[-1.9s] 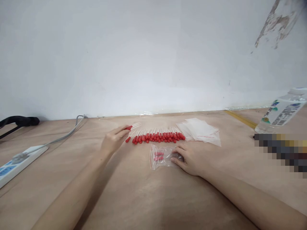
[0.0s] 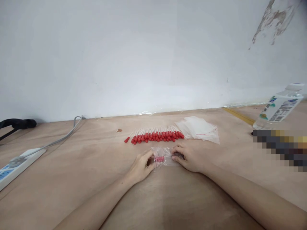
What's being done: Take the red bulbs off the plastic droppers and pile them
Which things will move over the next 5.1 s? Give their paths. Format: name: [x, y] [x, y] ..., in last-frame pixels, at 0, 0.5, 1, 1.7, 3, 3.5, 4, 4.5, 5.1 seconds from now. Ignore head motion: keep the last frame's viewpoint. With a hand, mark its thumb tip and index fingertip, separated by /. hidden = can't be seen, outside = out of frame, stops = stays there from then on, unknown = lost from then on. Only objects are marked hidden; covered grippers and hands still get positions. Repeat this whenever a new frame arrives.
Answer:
pair of red-bulb droppers: [161, 159] [124, 124] [164, 129] hidden hidden hidden hidden hidden hidden
clear zip bag: [163, 157] [161, 157] [162, 158] [165, 158] [201, 129] [202, 129] hidden hidden hidden
red dropper bulb: [127, 139] [127, 139] [127, 139] [127, 139] [127, 139] [127, 139] [127, 139] [119, 136] [153, 156]
clear dropper tube: [132, 132] [132, 132] [132, 132] [132, 132] [132, 132] [132, 132] [132, 132] [126, 126] [161, 155]
left hand: [158, 162]/[157, 160] [123, 128]/[121, 124] [163, 132]/[165, 130] [158, 168]/[160, 151] [150, 160]/[152, 149] [151, 164]/[152, 151] [131, 143]/[131, 143] [123, 137]/[122, 137] [153, 156]/[155, 155]
right hand: [175, 157]/[173, 155] [175, 157]/[173, 154] [175, 158]/[173, 154] [174, 160]/[168, 151] [204, 125]/[209, 125] [175, 167]/[168, 153] [176, 165]/[169, 152] [176, 163]/[170, 152] [166, 156]/[161, 152]

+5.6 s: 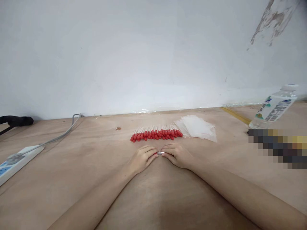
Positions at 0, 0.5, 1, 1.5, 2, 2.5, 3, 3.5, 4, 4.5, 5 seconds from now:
red dropper bulb: [155, 155] [157, 155] [156, 156] [156, 156] [156, 157] [138, 149] [123, 143] [123, 147] [125, 148] hidden hidden
clear dropper tube: [161, 153] [161, 154] [160, 155] [161, 156] [161, 156] [161, 154] [167, 143] [162, 146] stops
left hand: [157, 156]/[160, 152] [158, 156]/[161, 152] [158, 157]/[161, 156] [158, 158]/[161, 158] [156, 158]/[160, 158] [150, 155]/[154, 156] [126, 142]/[127, 139] [129, 145]/[126, 144] [123, 141]/[125, 143] [126, 141]/[127, 140] [145, 135]/[143, 135]
right hand: [163, 155]/[159, 154] [162, 156]/[157, 154] [163, 156]/[160, 158] [165, 158]/[162, 158] [167, 158]/[160, 157] [170, 155]/[161, 154] [170, 145]/[166, 144] [160, 157]/[161, 150] [160, 158]/[160, 150] [162, 157]/[163, 150] [164, 154]/[164, 150]

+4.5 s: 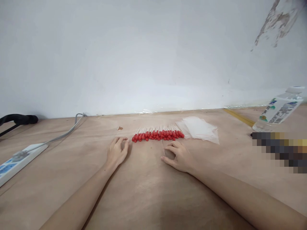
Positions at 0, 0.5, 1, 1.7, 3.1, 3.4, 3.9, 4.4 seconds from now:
red dropper bulb: hidden [143, 136] [148, 138] [157, 156] [160, 160] [159, 160] [159, 160] hidden
clear dropper tube: hidden hidden [158, 134] [162, 156] [163, 159] stops
left hand: [128, 141]/[128, 140] [147, 135]/[145, 135] [144, 140]/[144, 140] [159, 161]/[162, 151] [160, 161]/[164, 161] [160, 162]/[163, 163] [159, 163]/[162, 165] [159, 164]/[164, 157]
right hand: [163, 157]/[164, 151] [165, 155]/[165, 151] [169, 150]/[167, 138] [165, 157]/[160, 153] [166, 161]/[162, 160] [166, 162]/[163, 161] [167, 164]/[164, 161] [166, 162]/[164, 164]

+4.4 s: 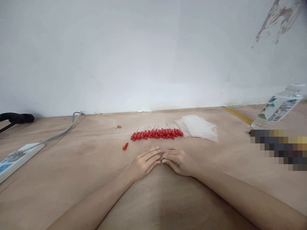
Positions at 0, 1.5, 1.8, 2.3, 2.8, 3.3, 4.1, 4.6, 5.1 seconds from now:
red dropper bulb: hidden [122, 133] [119, 142] [121, 149] [122, 148] hidden hidden [123, 147] [123, 147]
clear dropper tube: [162, 160] [169, 142] [165, 145] [163, 145] [163, 146] [163, 146] [163, 146] hidden hidden
red dropper bulb: hidden hidden hidden hidden hidden [133, 136] [140, 135] [152, 151] [154, 156]
clear dropper tube: hidden hidden hidden hidden hidden hidden [151, 131] [160, 152] [160, 155]
left hand: [158, 162]/[162, 156] [125, 135]/[125, 132] [125, 142]/[122, 139] [130, 144]/[124, 144] [130, 144]/[125, 144] [133, 138]/[131, 137] [139, 139]/[139, 134] [149, 153]/[151, 149] [156, 158]/[159, 154]
right hand: [165, 161]/[163, 163] [175, 145]/[169, 143] [167, 147]/[166, 147] [161, 154]/[160, 147] [159, 153]/[158, 148] [167, 150]/[166, 148] [173, 147]/[169, 138] [165, 157]/[159, 149] [164, 158]/[159, 153]

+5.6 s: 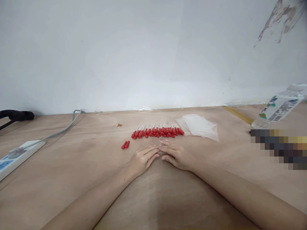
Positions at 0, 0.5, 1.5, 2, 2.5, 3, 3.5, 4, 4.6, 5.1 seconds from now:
red dropper bulb: [157, 153] [157, 156] [130, 141] [120, 135] [121, 146] stops
clear dropper tube: [161, 153] [161, 156] [167, 145] [167, 140] [164, 143] [164, 144] [164, 144] hidden hidden hidden
red dropper bulb: hidden hidden hidden hidden hidden hidden [139, 135] [151, 144] [158, 152] [161, 154]
clear dropper tube: hidden hidden hidden hidden hidden hidden hidden [161, 140] [165, 152] [165, 154]
left hand: [157, 156]/[161, 151] [158, 159]/[162, 155] [147, 154]/[151, 152] [123, 137]/[124, 136] [128, 140]/[124, 142] [125, 137]/[123, 139] [142, 135]/[141, 133] [148, 146]/[148, 140] [160, 159]/[162, 147] [162, 156]/[165, 150]
right hand: [163, 157]/[157, 150] [165, 159]/[159, 156] [175, 149]/[167, 146] [172, 142]/[168, 141] [164, 149]/[165, 148] [164, 150]/[164, 145] [170, 150]/[169, 150] [172, 149]/[167, 137] [167, 155]/[163, 152] [166, 155]/[163, 153]

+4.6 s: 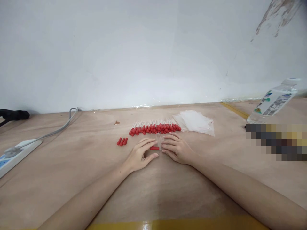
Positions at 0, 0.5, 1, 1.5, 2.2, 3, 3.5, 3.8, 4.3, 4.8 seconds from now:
red dropper bulb: [154, 148] [157, 150] [158, 153] [157, 153] [111, 128] [116, 142] stops
clear dropper tube: [162, 148] [162, 150] [161, 153] [161, 153] [165, 138] [163, 141] [164, 142] [164, 142] hidden hidden
dropper with red bulb: hidden hidden hidden hidden hidden hidden hidden [134, 130] [152, 137] [157, 149]
left hand: [157, 155]/[159, 143] [159, 152]/[162, 146] [158, 154]/[162, 152] [156, 155]/[159, 154] [116, 130]/[116, 129] [123, 137]/[119, 139] [123, 129]/[120, 130] [137, 131]/[133, 130] [146, 142]/[145, 140] [155, 154]/[157, 143]
right hand: [164, 151]/[160, 148] [163, 151]/[160, 149] [164, 154]/[161, 153] [166, 154]/[161, 152] [170, 139]/[166, 138] [163, 142]/[164, 144] [167, 140]/[164, 139] [169, 140]/[166, 139] [167, 142]/[165, 129] [163, 150]/[161, 149]

